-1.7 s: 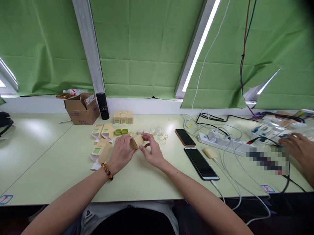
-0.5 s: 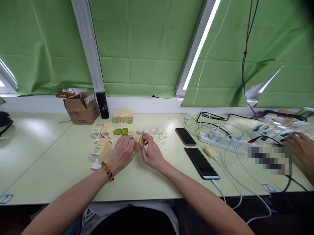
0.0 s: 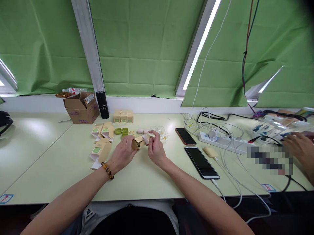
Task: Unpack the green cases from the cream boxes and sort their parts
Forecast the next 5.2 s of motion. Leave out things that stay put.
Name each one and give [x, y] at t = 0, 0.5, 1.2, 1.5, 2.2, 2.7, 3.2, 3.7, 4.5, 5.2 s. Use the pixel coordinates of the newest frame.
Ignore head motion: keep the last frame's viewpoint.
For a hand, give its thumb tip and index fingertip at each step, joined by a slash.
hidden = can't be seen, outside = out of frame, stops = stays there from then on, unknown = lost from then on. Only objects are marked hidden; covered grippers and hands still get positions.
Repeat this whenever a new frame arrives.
cream cardboard box with green label: [138, 142] [140, 141] [136, 139] [137, 140] [132, 137] [129, 134] [130, 137] [132, 139] [127, 134] [128, 135]
green case: hidden [137, 140] [136, 139] [138, 140] [146, 136] [149, 138] [146, 155] [146, 151] [152, 142] hidden
clear plastic holder: hidden hidden hidden hidden hidden hidden hidden [140, 140] [145, 152] [145, 152]
left hand: [137, 148]/[136, 140] [137, 147]/[140, 136] [133, 143]/[134, 130] [134, 145]/[139, 134] [129, 142]/[134, 130] [126, 139]/[128, 127] [127, 141]/[135, 130] [127, 143]/[138, 132] [127, 139]/[127, 126] [128, 139]/[127, 126]
right hand: [150, 138]/[148, 132] [155, 135]/[149, 132] [143, 147]/[142, 149] [145, 142]/[143, 140] [149, 134]/[150, 137] [151, 133]/[152, 136] [141, 145]/[137, 137] [141, 142]/[140, 145] [149, 136]/[147, 140] [141, 138]/[139, 144]

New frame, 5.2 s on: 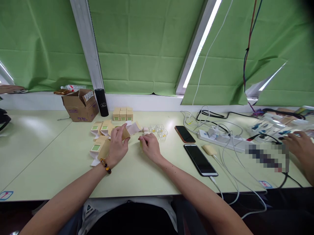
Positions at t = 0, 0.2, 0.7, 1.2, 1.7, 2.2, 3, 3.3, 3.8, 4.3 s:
cream cardboard box with green label: [127, 133] [127, 133] [127, 133] [129, 130] [136, 137] [140, 134] [138, 135] [138, 135] [139, 135] [140, 137]
left hand: [127, 137]/[127, 124] [127, 137]/[127, 124] [128, 136]/[127, 124] [128, 132]/[125, 124] [130, 134]/[134, 130] [136, 142]/[135, 128] [137, 145]/[135, 131] [138, 143]/[136, 131] [138, 142]/[137, 135] [134, 141]/[137, 134]
right hand: [140, 136]/[138, 142] [141, 136]/[140, 143] [141, 138]/[141, 146] [148, 134]/[145, 132] [142, 139]/[139, 136] [144, 134]/[142, 131] [142, 136]/[141, 132] [142, 135]/[142, 133] [142, 136]/[139, 135] [144, 134]/[142, 133]

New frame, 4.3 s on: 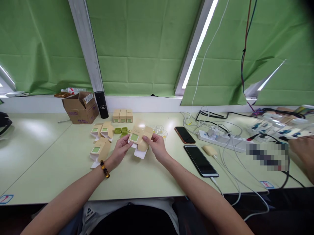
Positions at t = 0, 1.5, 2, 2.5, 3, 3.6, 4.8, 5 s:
cream cardboard box with green label: [140, 138] [118, 112] [77, 148] [88, 150] [89, 148] stops
green case: [144, 148] [144, 148] [144, 148] [144, 148] [144, 148] [144, 146] [139, 139] [140, 141]
clear plastic holder: [144, 152] [144, 152] [144, 152] [144, 152] [144, 152] [144, 150] [138, 142] [139, 144]
left hand: [134, 142]/[136, 136] [111, 124]/[108, 126] [77, 149]/[65, 151] [88, 150]/[78, 158] [90, 147]/[85, 139] [144, 155]/[145, 141] [140, 144]/[140, 136] [139, 146]/[141, 138]
right hand: [143, 136]/[142, 134] [147, 136]/[146, 133] [146, 136]/[145, 133] [144, 138]/[143, 135] [147, 135]/[146, 132] [153, 139]/[149, 133] [142, 140]/[141, 136] [142, 139]/[142, 140]

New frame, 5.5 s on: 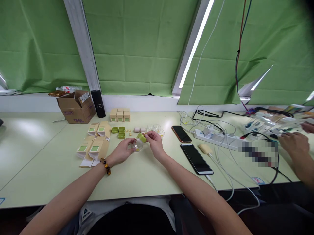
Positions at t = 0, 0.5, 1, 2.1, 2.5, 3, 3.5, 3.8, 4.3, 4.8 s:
green case: [142, 138] [135, 139] [124, 131] [126, 131] [126, 132] [130, 134] [137, 141] [135, 136] [136, 138] [135, 134]
clear plastic holder: [137, 146] [137, 147] [134, 145] [150, 134] [150, 136] hidden hidden hidden hidden hidden
small white pod: hidden hidden [125, 135] [124, 134] [125, 134] [128, 136] [134, 142] [137, 140] stops
left hand: [137, 149]/[137, 141] [137, 142]/[137, 134] [126, 130]/[126, 131] [122, 129]/[126, 133] [123, 129]/[126, 134] [127, 131]/[130, 136] [133, 134]/[135, 142] [137, 140]/[138, 140] [135, 143]/[133, 133] [136, 139]/[132, 135]
right hand: [144, 133]/[146, 136] [140, 137]/[139, 136] [138, 145]/[136, 148] [156, 133]/[153, 133] [158, 138]/[154, 137] [145, 136]/[143, 132] [138, 143]/[133, 136] [140, 142]/[136, 134] [138, 144]/[138, 133] [138, 144]/[136, 136]

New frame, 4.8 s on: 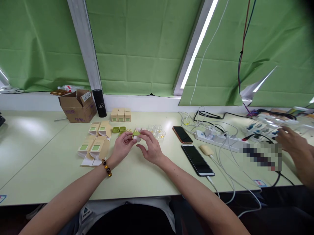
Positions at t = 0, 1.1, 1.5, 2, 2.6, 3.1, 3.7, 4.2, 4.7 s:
green case: [136, 134] [134, 138] [133, 138] [134, 138] [129, 132] [126, 130] [127, 131] [127, 130] [130, 132]
small white pod: [137, 138] [137, 140] [137, 138] [140, 137] [152, 128] [142, 130] [143, 134] stops
left hand: [137, 139]/[133, 135] [135, 141]/[137, 134] [135, 140]/[137, 134] [138, 141]/[137, 134] [129, 133]/[127, 128] [126, 131]/[123, 127] [126, 131]/[124, 127] [126, 131]/[124, 127] [129, 134]/[129, 128]
right hand: [139, 144]/[137, 136] [138, 142]/[134, 135] [138, 141]/[134, 134] [140, 140]/[138, 134] [157, 125]/[151, 129] [141, 132]/[142, 128] [139, 136]/[139, 133] [140, 136]/[139, 130] [140, 140]/[139, 129]

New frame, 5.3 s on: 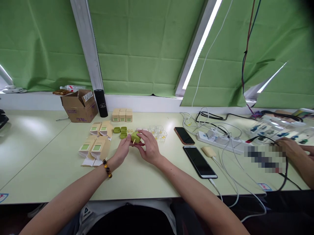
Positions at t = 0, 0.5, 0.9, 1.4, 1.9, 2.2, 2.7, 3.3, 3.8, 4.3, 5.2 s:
green case: [135, 138] [140, 139] [140, 138] [139, 140] [138, 140] [138, 138] [137, 141] [138, 142] [138, 141] [139, 140] [129, 129]
left hand: [131, 133]/[137, 142] [134, 138]/[135, 132] [135, 139]/[136, 137] [136, 140]/[136, 140] [137, 141]/[137, 131] [139, 143]/[137, 132] [138, 145]/[137, 137] [137, 144]/[138, 139] [137, 143]/[137, 137] [137, 143]/[137, 136] [129, 131]/[128, 131]
right hand: [137, 144]/[136, 133] [139, 144]/[138, 132] [138, 143]/[139, 133] [138, 145]/[138, 134] [139, 144]/[137, 133] [143, 143]/[140, 133] [142, 141]/[138, 140] [142, 141]/[138, 143] [141, 143]/[137, 145] [142, 143]/[137, 145] [148, 133]/[148, 134]

